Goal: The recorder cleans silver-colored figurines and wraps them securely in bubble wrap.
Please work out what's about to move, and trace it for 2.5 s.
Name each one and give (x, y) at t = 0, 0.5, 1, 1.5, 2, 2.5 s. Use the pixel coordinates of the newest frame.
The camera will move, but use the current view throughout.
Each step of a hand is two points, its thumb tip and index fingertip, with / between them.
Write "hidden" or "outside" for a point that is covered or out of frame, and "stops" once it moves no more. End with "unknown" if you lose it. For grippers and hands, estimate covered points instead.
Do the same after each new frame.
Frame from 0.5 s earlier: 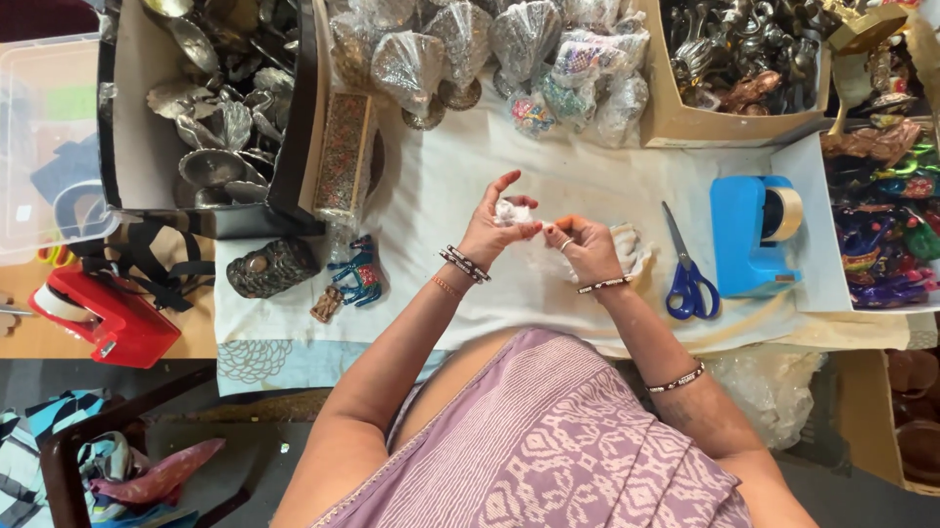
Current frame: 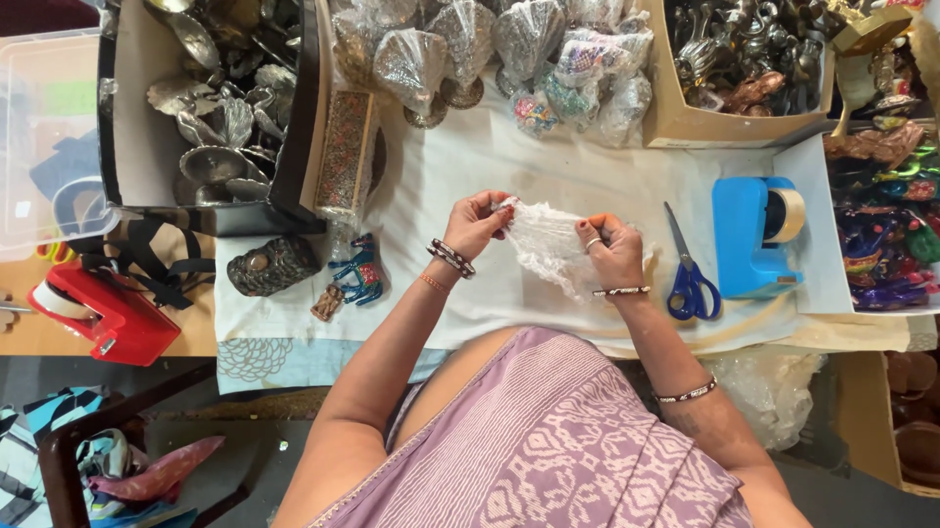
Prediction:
crumpled translucent plastic wrap: (548, 242) (543, 229) (556, 244) (561, 259) (558, 255) (556, 238)
left hand: (509, 207)/(514, 202) (551, 227)/(549, 204) (544, 231)/(540, 238) (561, 232)/(553, 223) (546, 204)/(546, 206) (534, 211)/(537, 199)
right hand: (581, 222)/(581, 230) (550, 226)/(560, 216) (598, 205)/(585, 211) (577, 209)/(575, 209) (579, 209)/(582, 209) (590, 211)/(598, 193)

